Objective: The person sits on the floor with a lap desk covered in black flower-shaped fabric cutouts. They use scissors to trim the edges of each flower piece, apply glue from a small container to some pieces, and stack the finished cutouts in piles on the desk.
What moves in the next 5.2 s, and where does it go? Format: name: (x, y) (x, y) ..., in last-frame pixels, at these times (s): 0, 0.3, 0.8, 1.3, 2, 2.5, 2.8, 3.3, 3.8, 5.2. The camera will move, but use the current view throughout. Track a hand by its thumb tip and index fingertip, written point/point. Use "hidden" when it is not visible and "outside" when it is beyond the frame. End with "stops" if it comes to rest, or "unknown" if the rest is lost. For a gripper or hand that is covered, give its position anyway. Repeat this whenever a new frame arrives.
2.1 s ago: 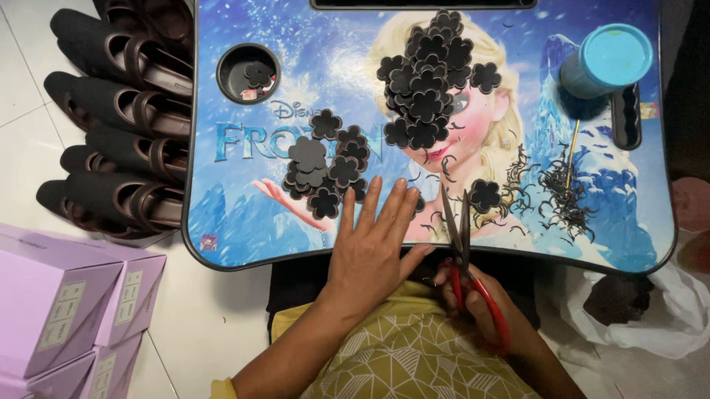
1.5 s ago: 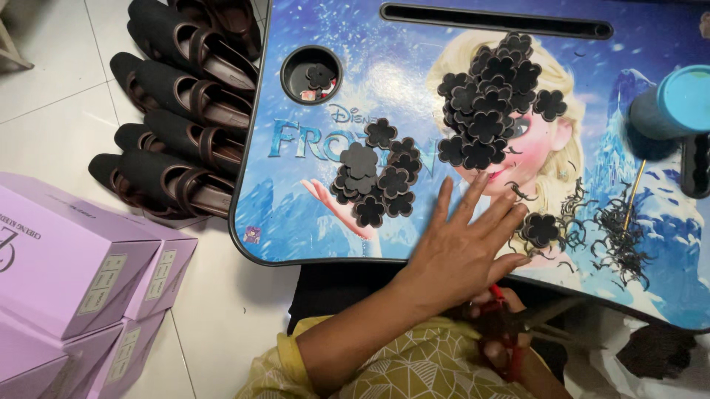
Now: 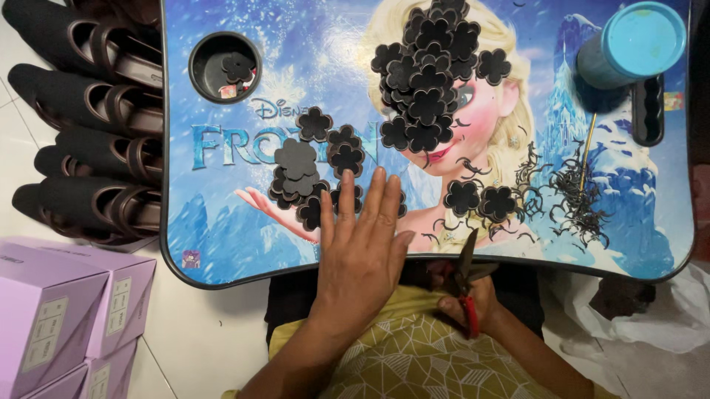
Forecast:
red-handled scissors: (464, 283) (450, 281) (447, 288) (454, 299) (456, 299) (452, 291) stops
black flower cutout: (392, 205) (391, 204) (409, 251) (424, 261) (427, 256) (424, 254) (422, 254) (436, 264) (437, 264) (419, 263)
left hand: (411, 233)/(392, 178) (391, 213)/(383, 183) (410, 258)/(408, 223) (425, 265)/(420, 248) (432, 263)/(428, 239) (429, 261)/(425, 237) (426, 261)/(422, 237) (440, 271)/(437, 251) (441, 271)/(438, 250) (421, 267)/(418, 245)
right hand: (437, 299)/(433, 268) (438, 321)/(424, 279) (462, 343)/(418, 289) (471, 352)/(424, 292) (470, 354)/(431, 296) (466, 347)/(437, 306) (465, 349)/(443, 310) (476, 341)/(436, 302) (468, 336)/(433, 293) (476, 353)/(461, 321)

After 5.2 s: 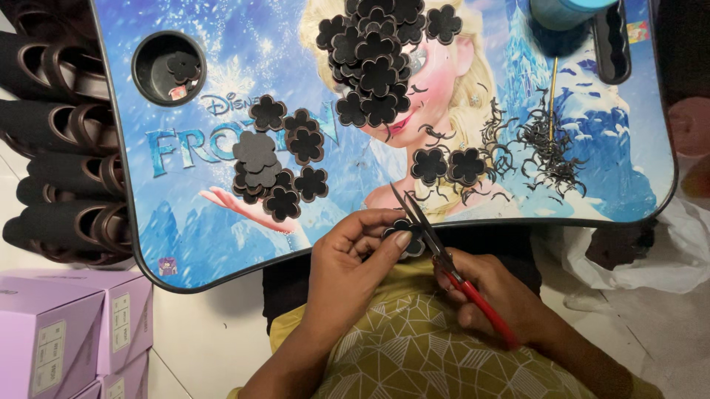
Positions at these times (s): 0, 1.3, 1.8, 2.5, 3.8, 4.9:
black flower cutout: (405, 237) (396, 240) (413, 240) (425, 244) stops
left hand: (403, 240)/(399, 218) (386, 233)/(379, 212) (404, 241)/(398, 218) (422, 248)/(416, 227) (420, 244)/(414, 223) (423, 245)/(414, 218)
right hand: (467, 318)/(455, 290) (471, 325)/(473, 298) (472, 311)/(432, 283) (469, 308)/(432, 274) (464, 313)/(449, 282) (462, 314)/(432, 271)

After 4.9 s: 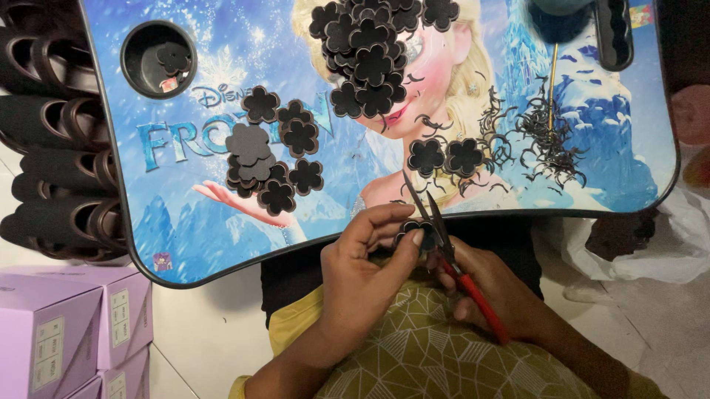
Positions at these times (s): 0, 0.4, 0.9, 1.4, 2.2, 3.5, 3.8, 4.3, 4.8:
red-handled scissors: (449, 258) (448, 257) (458, 248) (465, 246) (467, 209) (475, 217) (473, 215) (469, 218) (470, 222)
black flower cutout: (418, 235) (413, 235) (397, 221) (416, 207) (423, 166) (419, 168) (413, 166) (404, 161) (422, 179)
left hand: (417, 237)/(409, 209) (416, 237)/(408, 207) (396, 217)/(393, 187) (427, 212)/(419, 176) (427, 176)/(415, 122) (425, 180)/(415, 132) (417, 179)/(408, 132) (404, 169)/(397, 131) (422, 182)/(411, 136)
right hand: (458, 309)/(429, 264) (459, 311)/(447, 275) (470, 296)/(449, 271) (483, 316)/(441, 263) (489, 273)/(438, 231) (489, 275)/(471, 245) (483, 272)/(475, 245) (482, 277)/(483, 250) (476, 275)/(447, 230)

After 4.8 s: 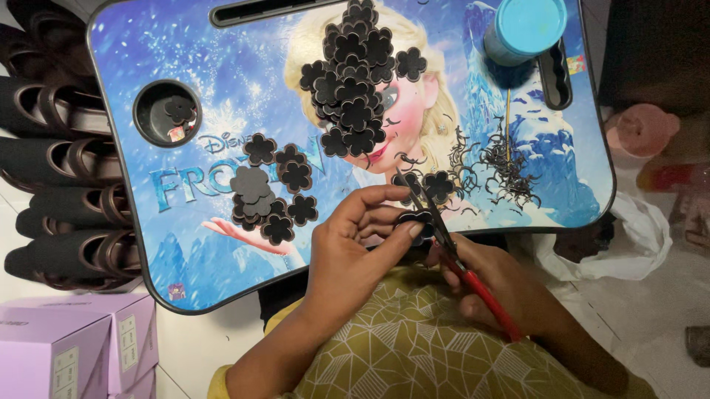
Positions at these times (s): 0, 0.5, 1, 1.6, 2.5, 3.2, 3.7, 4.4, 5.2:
black flower cutout: (414, 227) (411, 222) (410, 222) (411, 223) (431, 230) (425, 232) (422, 232) (421, 232) (418, 247)
left hand: (414, 230)/(403, 193) (411, 231)/(398, 196) (403, 225)/(386, 195) (408, 224)/(394, 196) (433, 237)/(421, 216) (426, 239)/(419, 218) (420, 235)/(419, 215) (425, 238)/(413, 200) (423, 253)/(412, 216)
right hand: (459, 305)/(436, 261) (470, 306)/(465, 282) (465, 311)/(470, 283) (460, 296)/(436, 273) (475, 301)/(424, 263) (467, 299)/(440, 274) (464, 300)/(430, 265) (467, 310)/(429, 260) (456, 316)/(439, 281)

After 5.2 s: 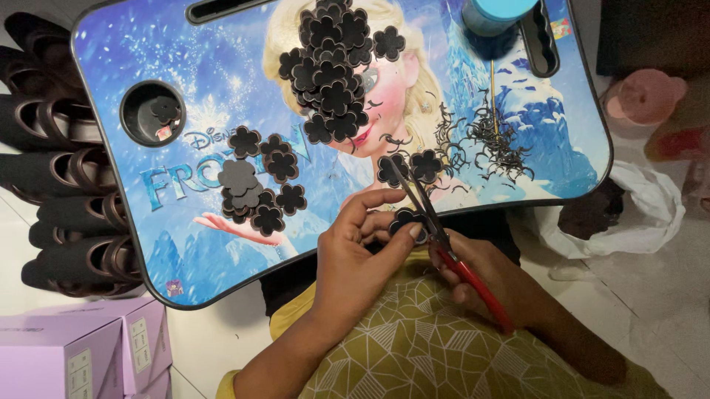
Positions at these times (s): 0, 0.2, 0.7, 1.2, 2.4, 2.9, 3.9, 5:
red-handled scissors: (442, 244) (439, 244) (432, 243) (429, 245) (427, 251) (424, 250) (423, 239) (421, 236)
black flower cutout: (408, 226) (405, 227) (399, 227) (388, 224) (369, 214) (365, 211) (397, 220) (395, 219)
left hand: (414, 231)/(401, 195) (410, 233)/(396, 196) (404, 230)/(390, 195) (395, 228)/(381, 192) (366, 214)/(352, 192) (360, 212)/(345, 191) (401, 223)/(391, 202) (398, 223)/(390, 201)
right hand: (450, 292)/(436, 261) (453, 297)/(437, 266) (436, 296)/(432, 263) (439, 294)/(437, 268) (436, 299)/(447, 274) (428, 300)/(446, 274) (439, 276)/(412, 257) (433, 278)/(403, 242)

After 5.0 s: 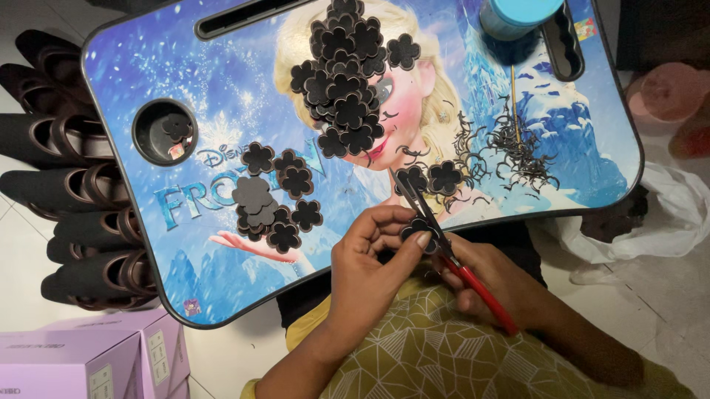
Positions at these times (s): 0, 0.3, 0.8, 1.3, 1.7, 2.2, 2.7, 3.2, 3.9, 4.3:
black flower cutout: (419, 235) (418, 236) (415, 237) (414, 238) (409, 237) (405, 236) (391, 227) (404, 233) (401, 232) (393, 228)
left hand: (422, 239)/(413, 216) (422, 239)/(410, 217) (418, 239)/(409, 217) (418, 240)/(407, 221) (412, 238)/(401, 212) (404, 236)/(393, 208) (389, 226)/(374, 199) (412, 237)/(391, 199) (411, 236)/(391, 200) (399, 233)/(379, 199)
right hand: (465, 301)/(425, 256) (460, 304)/(428, 256) (460, 300)/(437, 263) (457, 302)/(444, 271) (455, 303)/(451, 276) (456, 303)/(462, 279) (455, 305)/(459, 280) (461, 307)/(439, 270) (465, 308)/(460, 281) (459, 307)/(459, 282)

